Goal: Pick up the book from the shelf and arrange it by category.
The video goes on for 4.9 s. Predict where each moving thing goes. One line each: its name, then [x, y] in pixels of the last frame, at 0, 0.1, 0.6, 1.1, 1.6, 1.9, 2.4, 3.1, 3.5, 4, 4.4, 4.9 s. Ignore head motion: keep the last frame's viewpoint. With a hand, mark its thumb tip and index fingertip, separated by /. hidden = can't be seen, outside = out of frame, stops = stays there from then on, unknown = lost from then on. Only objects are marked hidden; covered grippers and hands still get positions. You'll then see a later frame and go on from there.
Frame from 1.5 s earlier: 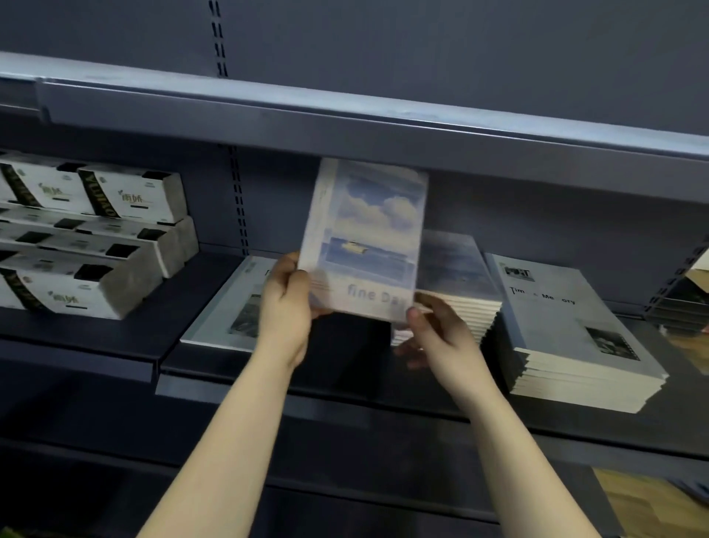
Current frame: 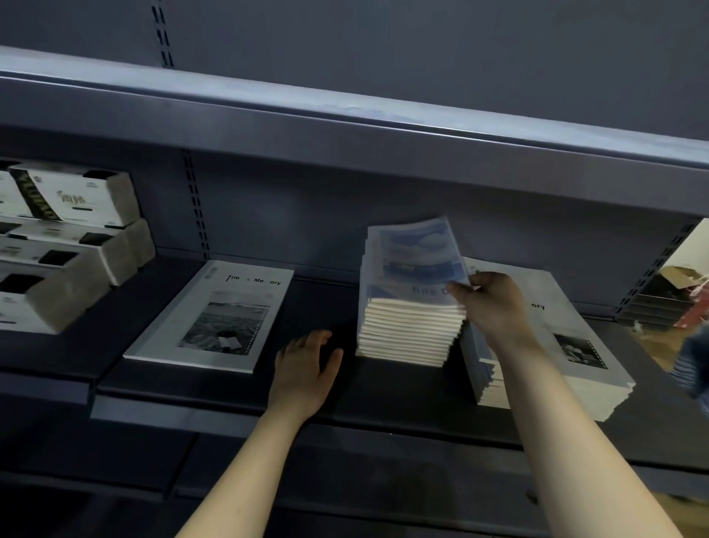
white "Time & Memory" book with beach photo: [218, 313] [218, 313] [218, 313] [218, 313] [218, 313] [217, 313] [231, 313] [303, 244] [426, 256] [540, 290] [544, 318] [528, 309]
left hand: [336, 346]/[330, 329] [337, 346]/[330, 330] [338, 349]/[332, 331] [335, 356]/[333, 334] [209, 337]/[203, 325] [192, 337]/[167, 323] [197, 332]/[172, 309] [264, 288]/[237, 275] [370, 294]/[362, 284] [433, 378]/[443, 376] [440, 387]/[448, 380] [444, 392]/[449, 381]
right hand: [448, 283]/[455, 297] [447, 282]/[454, 297] [447, 280]/[459, 297] [448, 286]/[478, 281] [402, 328]/[410, 328] [364, 358]/[369, 360] [356, 369]/[359, 369] [388, 286]/[371, 291] [481, 308]/[478, 298] [605, 331]/[605, 324] [609, 339]/[606, 345] [588, 338]/[603, 339]

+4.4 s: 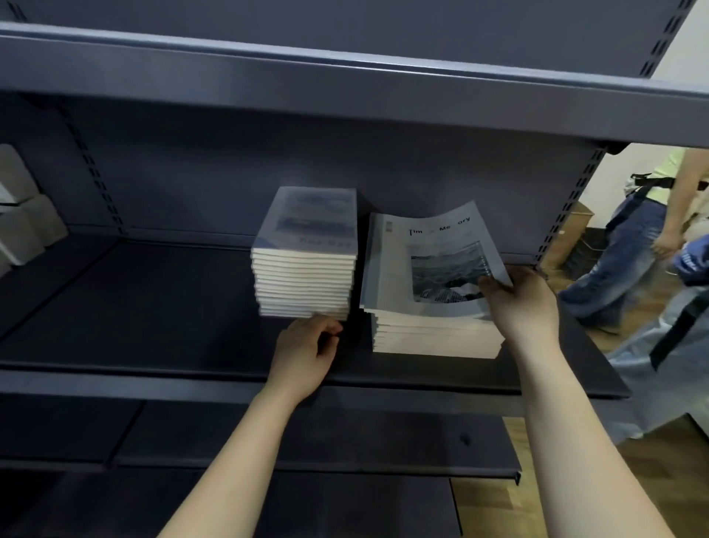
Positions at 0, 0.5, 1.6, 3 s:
left hand: [334, 336]/[343, 330] [337, 341]/[344, 331] [399, 305]/[375, 285] [399, 315]/[377, 280]
right hand: [487, 277]/[486, 283] [473, 279]/[493, 280] [485, 315]/[503, 285] [484, 312]/[504, 282]

